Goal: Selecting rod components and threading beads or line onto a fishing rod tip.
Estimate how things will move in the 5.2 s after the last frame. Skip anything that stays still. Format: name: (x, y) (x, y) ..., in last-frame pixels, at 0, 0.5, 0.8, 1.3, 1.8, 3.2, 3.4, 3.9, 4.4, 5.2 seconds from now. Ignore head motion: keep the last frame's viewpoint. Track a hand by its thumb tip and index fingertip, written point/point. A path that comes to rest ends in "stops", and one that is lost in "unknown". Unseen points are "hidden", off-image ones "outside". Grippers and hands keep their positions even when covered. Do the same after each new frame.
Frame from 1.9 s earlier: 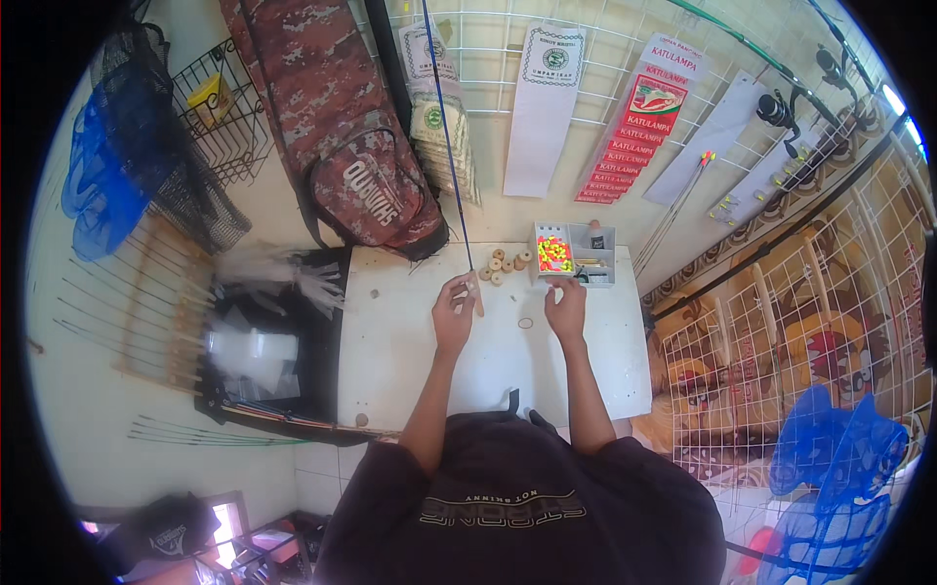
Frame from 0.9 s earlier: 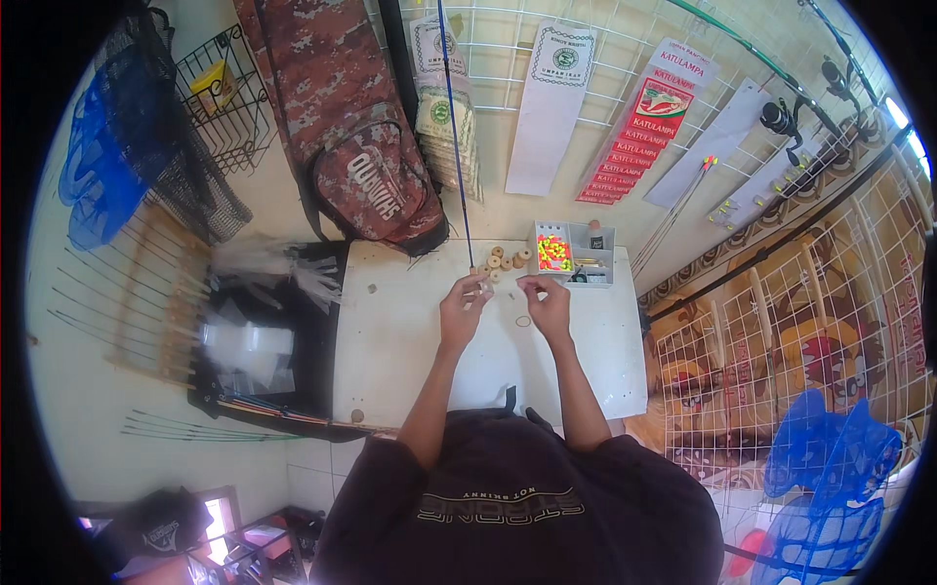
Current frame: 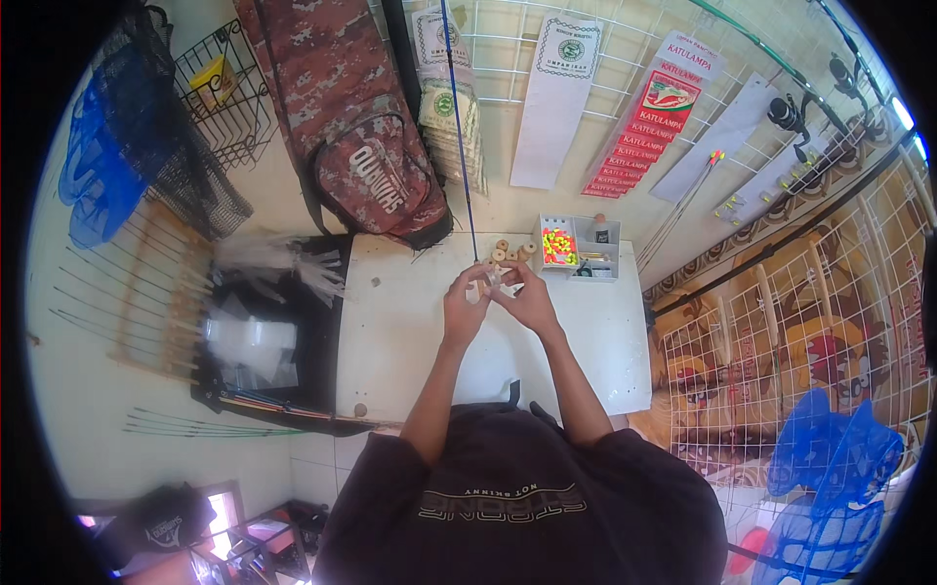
small wooden line spool: (492, 278) (477, 278) (474, 276) (480, 273) (488, 277) (491, 275) (487, 276) (455, 268) (480, 273) (493, 271)
left hand: (489, 289)/(484, 268) (484, 286)/(475, 267) (476, 283)/(467, 266) (481, 281)/(473, 263) (483, 288)/(482, 268) (487, 283)/(483, 265) (487, 283)/(482, 264) (459, 273)/(451, 259) (480, 279)/(473, 263) (494, 278)/(487, 261)
right hand: (488, 291)/(502, 264) (527, 275)/(526, 270) (533, 280)/(533, 277) (521, 286)/(522, 255) (490, 291)/(488, 262) (500, 287)/(500, 252) (498, 286)/(497, 270) (557, 268)/(552, 262) (522, 282)/(524, 252) (502, 280)/(499, 264)

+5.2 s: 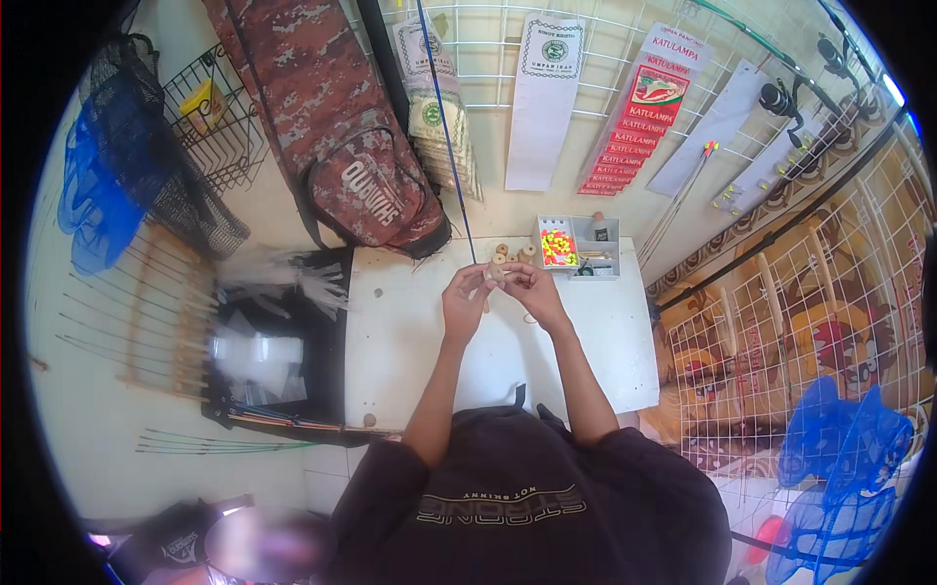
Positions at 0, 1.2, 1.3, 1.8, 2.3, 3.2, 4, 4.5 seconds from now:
small wooden line spool: (492, 276) (468, 276) (473, 276) (491, 278) (491, 279) (468, 272) (491, 274) (483, 271)
left hand: (493, 284)/(486, 267) (470, 278)/(468, 265) (474, 278)/(471, 266) (490, 286)/(486, 270) (492, 290)/(487, 269) (470, 275)/(465, 263) (488, 280)/(484, 264) (484, 274)/(477, 259)
right hand: (501, 285)/(498, 269) (556, 275)/(552, 265) (543, 284)/(537, 266) (492, 286)/(494, 265) (506, 276)/(505, 273) (543, 272)/(544, 258) (493, 288)/(495, 259) (491, 283)/(492, 254)

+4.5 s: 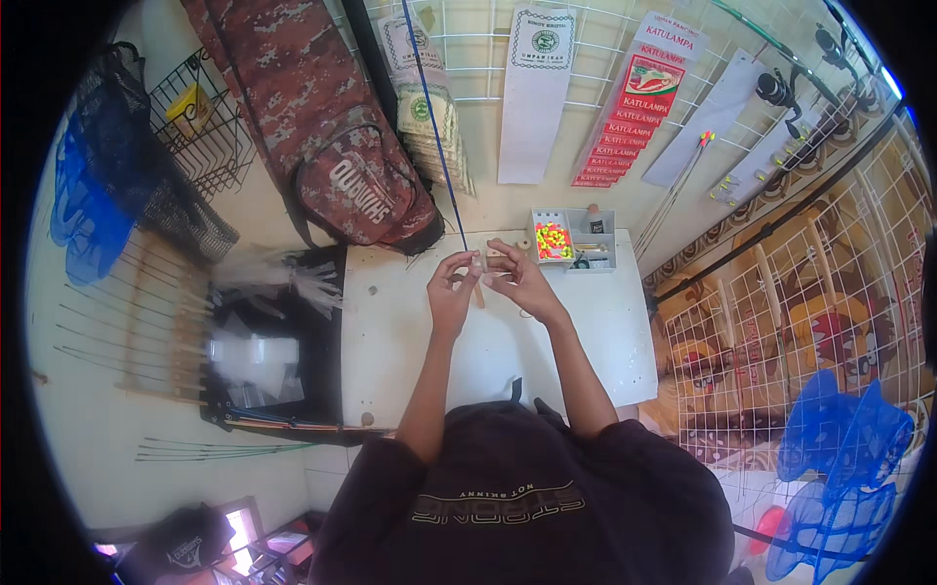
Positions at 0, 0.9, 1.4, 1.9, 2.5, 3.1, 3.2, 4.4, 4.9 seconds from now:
small wooden line spool: (477, 266) (466, 267) (455, 260) (475, 268) (470, 265) (458, 259) (456, 261) (473, 265) (469, 265)
left hand: (479, 269)/(471, 254) (465, 267)/(461, 256) (456, 260)/(451, 250) (473, 270)/(468, 256) (470, 270)/(461, 254) (457, 265)/(451, 254) (456, 265)/(451, 254) (476, 271)/(472, 260) (468, 269)/(463, 258)
right hand: (486, 278)/(487, 248) (550, 250)/(549, 247) (540, 277)/(536, 261) (478, 279)/(479, 248) (507, 266)/(500, 263) (537, 261)/(532, 258) (542, 255)/(538, 251) (509, 260)/(506, 257) (537, 249)/(534, 245)

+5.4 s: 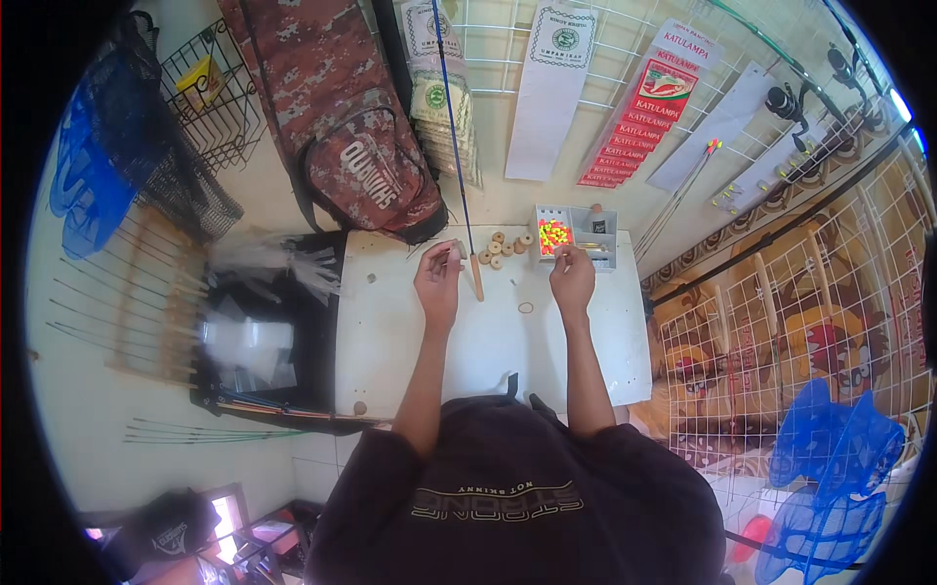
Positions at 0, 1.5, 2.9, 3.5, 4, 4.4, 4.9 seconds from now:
small wooden line spool: (457, 252) (479, 259) (542, 289) (585, 277) (593, 284) (577, 301) (578, 301)
left hand: (455, 254)/(453, 244) (481, 265)/(478, 250) (536, 296)/(531, 277) (571, 293)/(569, 277) (555, 287)/(556, 280) (550, 312)/(551, 292) (536, 327)/(538, 310)
right hand: (558, 257)/(557, 254) (503, 274)/(500, 271) (542, 306)/(543, 279) (586, 285)/(586, 264) (585, 292)/(587, 274) (571, 303)/(571, 291) (570, 309)/(577, 282)

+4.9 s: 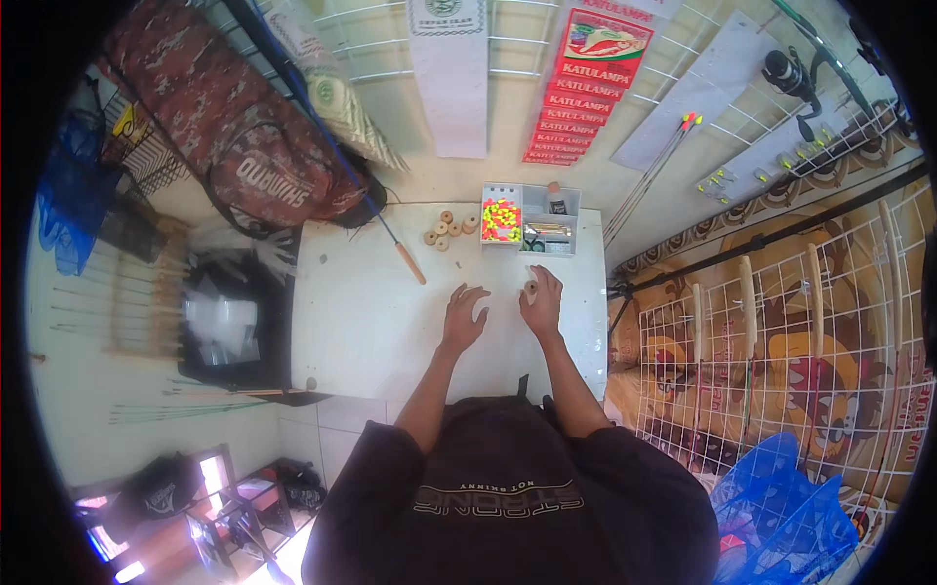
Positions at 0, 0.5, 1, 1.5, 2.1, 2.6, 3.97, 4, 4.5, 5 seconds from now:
left hand: (485, 312)/(487, 294) (425, 310)/(427, 300) (425, 311)/(431, 288) (424, 307)/(428, 294) (412, 288)/(416, 286) (414, 266)/(414, 263) (419, 245)/(418, 234) (418, 245)/(417, 234) (415, 250)/(416, 242) (411, 273)/(411, 265)
right hand: (524, 295)/(532, 267) (464, 298)/(461, 285) (447, 305)/(441, 284) (445, 313)/(435, 294) (456, 309)/(456, 285) (446, 275)/(443, 260) (442, 251)/(443, 245) (441, 253)/(443, 246) (452, 282)/(457, 265) (462, 288)/(460, 286)

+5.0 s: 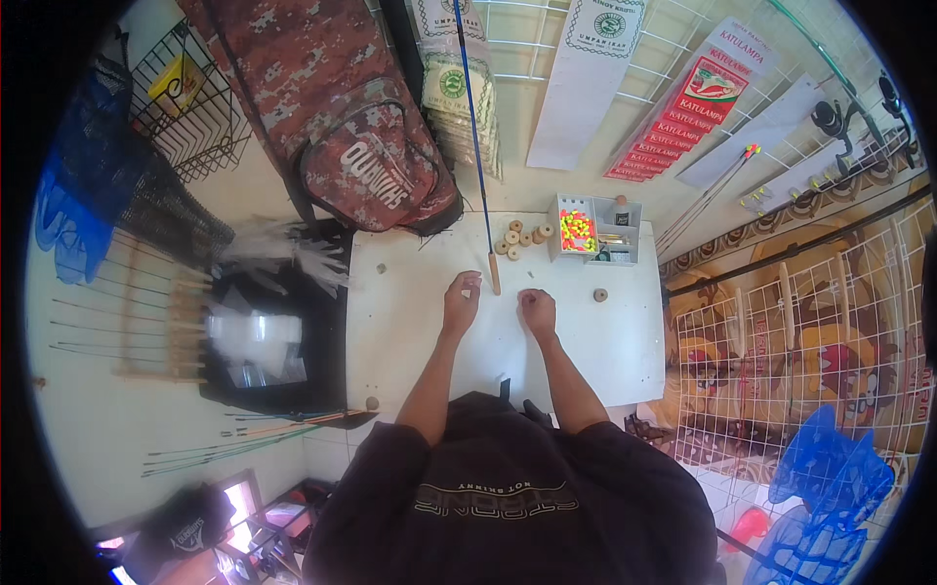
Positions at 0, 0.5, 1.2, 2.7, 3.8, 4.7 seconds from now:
left hand: (477, 284)/(477, 275) (501, 304)/(501, 293) (503, 279)/(502, 275) (495, 270)/(497, 265) (507, 279)/(505, 269) (505, 278)/(506, 267)
right hand: (523, 297)/(521, 296) (525, 299)/(522, 291) (544, 297)/(540, 293) (577, 271)/(577, 261) (535, 270)/(535, 266) (526, 273)/(526, 265)

